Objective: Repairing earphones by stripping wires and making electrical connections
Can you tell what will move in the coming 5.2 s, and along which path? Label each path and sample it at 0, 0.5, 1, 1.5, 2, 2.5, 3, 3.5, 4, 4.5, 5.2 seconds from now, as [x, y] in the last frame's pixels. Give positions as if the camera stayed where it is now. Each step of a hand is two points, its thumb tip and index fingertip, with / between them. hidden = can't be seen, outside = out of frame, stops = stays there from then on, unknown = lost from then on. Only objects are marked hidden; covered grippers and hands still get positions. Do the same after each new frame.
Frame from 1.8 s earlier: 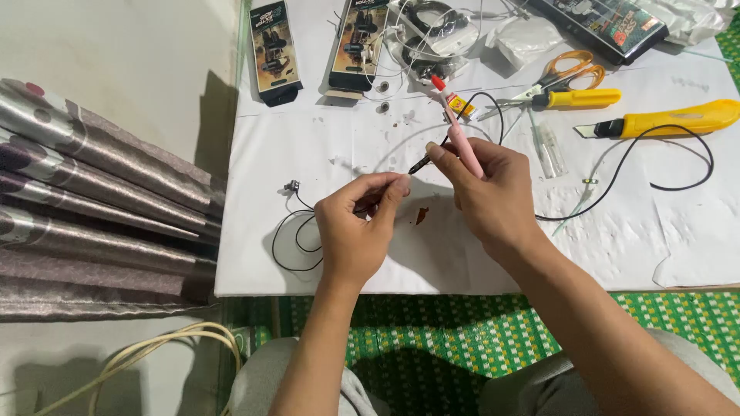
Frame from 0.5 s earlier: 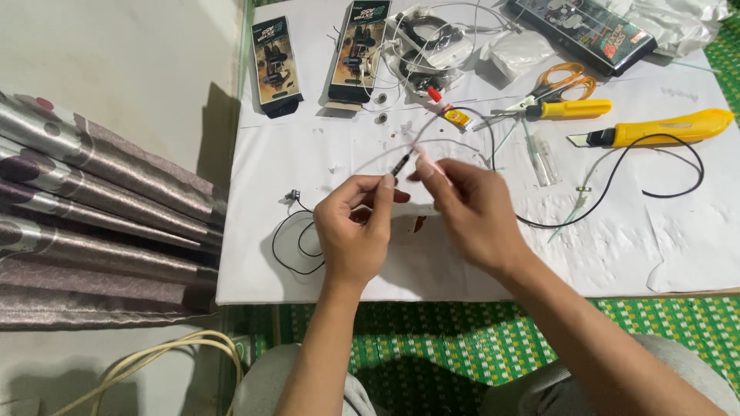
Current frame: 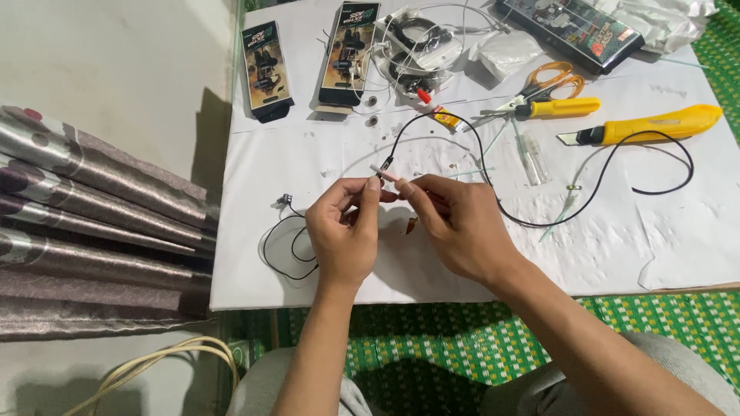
black wired earphones: [386, 163] [385, 164] [397, 167] [391, 167] [388, 167] [386, 173] [385, 173] [383, 170] [401, 182] [407, 175] [383, 161]
pink pen-shaped tool: [395, 181] [401, 184] [405, 183] [399, 186] [396, 188] [403, 175] [397, 175] [425, 141] [430, 158] [445, 146] [384, 175]
left hand: [377, 177]/[386, 187] [375, 179]/[386, 190] [384, 182]/[391, 196] [379, 184]/[390, 194] [375, 184]/[386, 194] [377, 183]/[389, 195] [377, 180]/[388, 191] [370, 181]/[384, 195] [394, 189]/[403, 205] [404, 184]/[398, 182] [367, 177]/[369, 185]
right hand: [409, 187]/[403, 203] [410, 191]/[404, 208] [400, 186]/[399, 203] [400, 194]/[397, 199] [394, 191]/[391, 198] [402, 184]/[400, 193] [402, 188]/[401, 204] [430, 152]/[418, 177] [407, 171]/[409, 184] [420, 161]/[422, 178] [398, 181]/[400, 204]

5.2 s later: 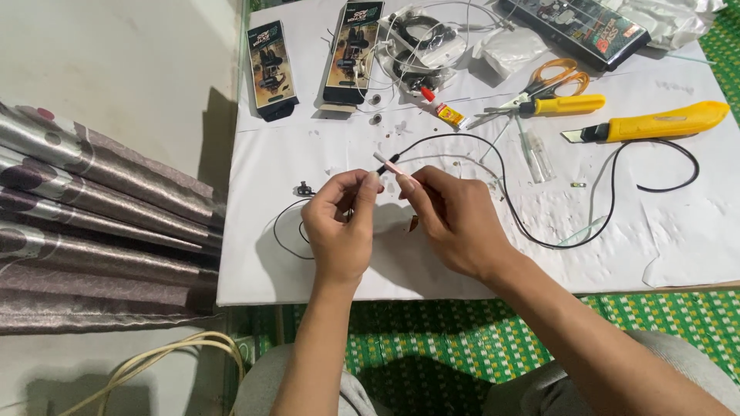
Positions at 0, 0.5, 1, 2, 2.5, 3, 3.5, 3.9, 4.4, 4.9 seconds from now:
black wired earphones: [391, 161] [391, 165] [388, 171] [384, 169] [382, 175] [383, 175] [386, 178] stops
pink pen-shaped tool: [399, 173] [391, 180] [398, 176] [457, 168] stops
small clear bottle: [536, 157] [536, 157] [536, 157] [541, 138] [470, 173] [417, 227] [421, 203] [416, 193] [443, 166] [520, 161]
left hand: [375, 176]/[377, 184] [376, 179]/[380, 187] [379, 181]/[381, 191] [374, 182]/[376, 182] [372, 188]/[367, 196] [373, 189]/[369, 195] [377, 189]/[372, 195] [379, 191]/[374, 197] stops
right hand: [406, 180]/[408, 204] [398, 186]/[401, 211] [402, 181]/[401, 207] [521, 121]/[529, 126] [474, 161]/[455, 162] [421, 218]/[408, 230] [427, 189]/[408, 198] [427, 194]/[427, 197] [458, 166]/[439, 150] [528, 166]/[522, 141]

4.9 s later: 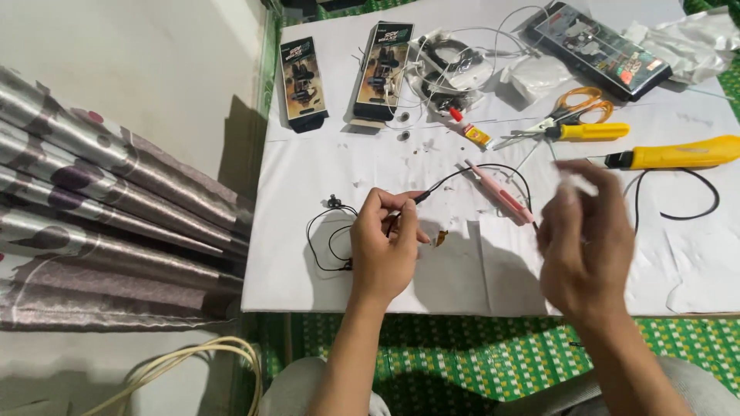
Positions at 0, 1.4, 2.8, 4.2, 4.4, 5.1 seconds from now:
pink pen-shaped tool: [501, 193] [501, 193] [501, 193] [430, 220] [433, 212] [420, 215]
small clear bottle: [565, 187] [669, 173] hidden [579, 182] stops
left hand: [415, 208]/[405, 214] [417, 209]/[406, 216] [417, 211]/[406, 219] [400, 205]/[400, 213] stops
right hand: [566, 191]/[560, 167] [685, 172]/[670, 159] [649, 153]/[646, 145] [439, 230]/[433, 231] [441, 223]/[437, 218] [432, 229]/[427, 216]

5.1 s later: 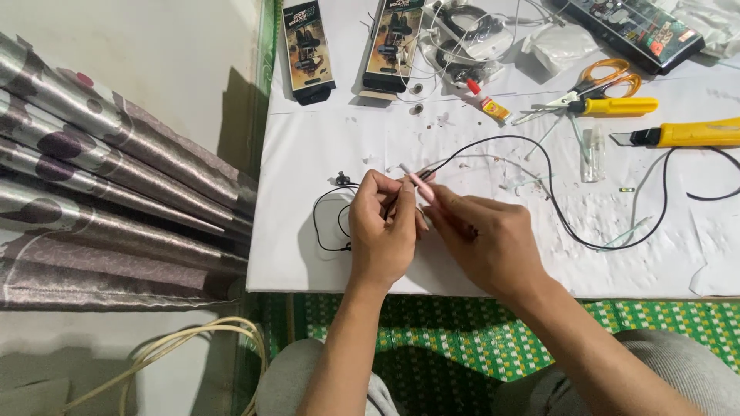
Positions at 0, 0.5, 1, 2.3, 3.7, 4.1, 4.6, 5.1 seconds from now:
black wired earphones: [425, 174] [421, 174] [424, 175] [426, 173] [435, 177] [343, 131] [396, 158] [411, 168]
pink pen-shaped tool: [424, 191] [420, 190] [432, 184] [429, 187] [503, 129] [637, 108] [496, 173] [463, 205]
left hand: [405, 186]/[405, 196] [400, 189]/[400, 199] [404, 188]/[400, 199] [399, 179]/[401, 189] [417, 183]/[417, 196] [289, 165]/[295, 161] [274, 165]/[221, 159] [430, 169]/[464, 189]
right hand: [435, 207]/[430, 193] [428, 208]/[422, 195] [450, 216]/[443, 208] [436, 208]/[430, 206] [504, 129]/[482, 164] [661, 91]/[628, 105] [483, 183]/[479, 200] [460, 226]/[457, 232]

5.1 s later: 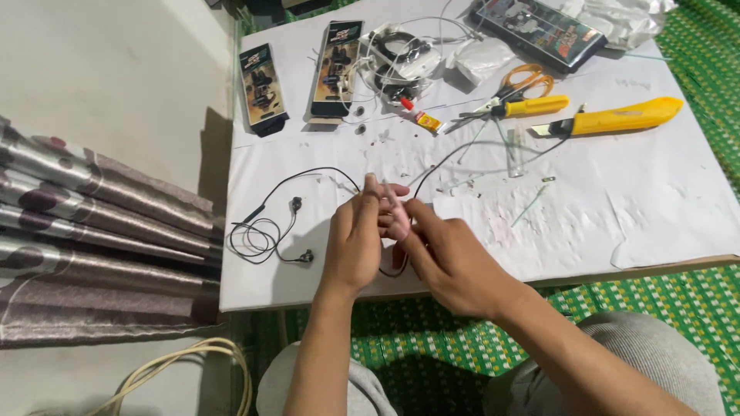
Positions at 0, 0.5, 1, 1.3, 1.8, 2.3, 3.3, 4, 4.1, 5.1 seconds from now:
black wired earphones: [350, 181] [359, 205] [338, 208] [318, 187] [374, 191] [359, 171] [336, 186] [319, 194] [314, 194] [312, 205]
pink pen-shaped tool: [397, 210] [512, 137] [480, 145] [524, 117] [505, 132] [534, 127] [443, 178] [521, 112] [512, 106] [456, 160]
small clear bottle: [516, 153] [516, 153] [516, 153] [516, 153] [516, 153] [516, 153] [516, 153] hidden hidden [411, 196]
left hand: [369, 181]/[408, 195] [437, 215]/[445, 231] [307, 204]/[321, 233] [221, 191]/[216, 222] [289, 190]/[292, 188] [414, 250]/[392, 221] [407, 195]/[393, 171] [361, 181]/[375, 178] [360, 181]/[369, 176] [391, 192]/[391, 192]
right hand: [395, 229]/[398, 236] [520, 118]/[494, 146] [469, 155]/[480, 167] [516, 122]/[513, 133] [493, 137]/[482, 152] [538, 104]/[512, 122] [439, 159]/[424, 186] [505, 145]/[530, 135] [513, 141]/[525, 131] [419, 183]/[446, 189]

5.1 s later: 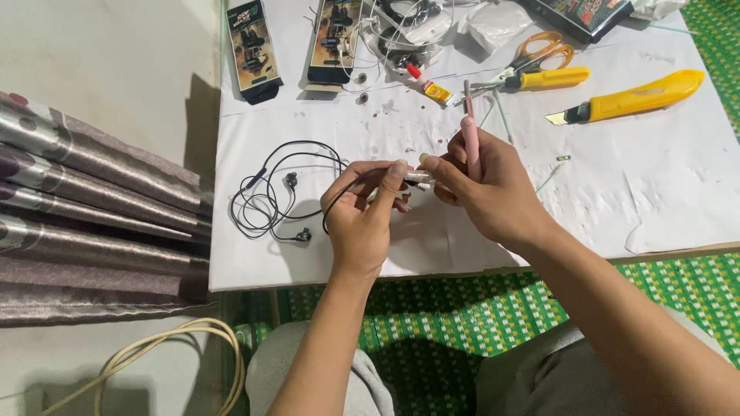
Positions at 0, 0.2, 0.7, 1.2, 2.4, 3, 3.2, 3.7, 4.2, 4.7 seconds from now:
pink pen-shaped tool: [471, 139] [478, 135] [458, 143] [460, 135] [473, 125] [472, 128] [472, 127] [477, 118] [482, 118] [501, 108]
small clear bottle: [421, 177] [430, 175] [442, 174] [412, 171] [463, 172] [467, 170] [468, 169] [473, 165] [475, 163] [472, 148]
left hand: [399, 172]/[398, 172] [410, 175]/[406, 173] [407, 175]/[406, 174] [395, 161]/[392, 167] [374, 154]/[397, 144] [371, 154]/[400, 146] [359, 150]/[403, 146] [353, 151]/[401, 147] [345, 149]/[400, 147] [344, 149]/[401, 146]
right hand: [429, 163]/[458, 170] [436, 155]/[465, 165] [418, 177]/[438, 165] [410, 163]/[445, 170] [441, 137]/[464, 152] [442, 145]/[457, 151] [443, 138]/[455, 151] [457, 123]/[466, 149] [454, 128]/[468, 149] [475, 107]/[492, 154]

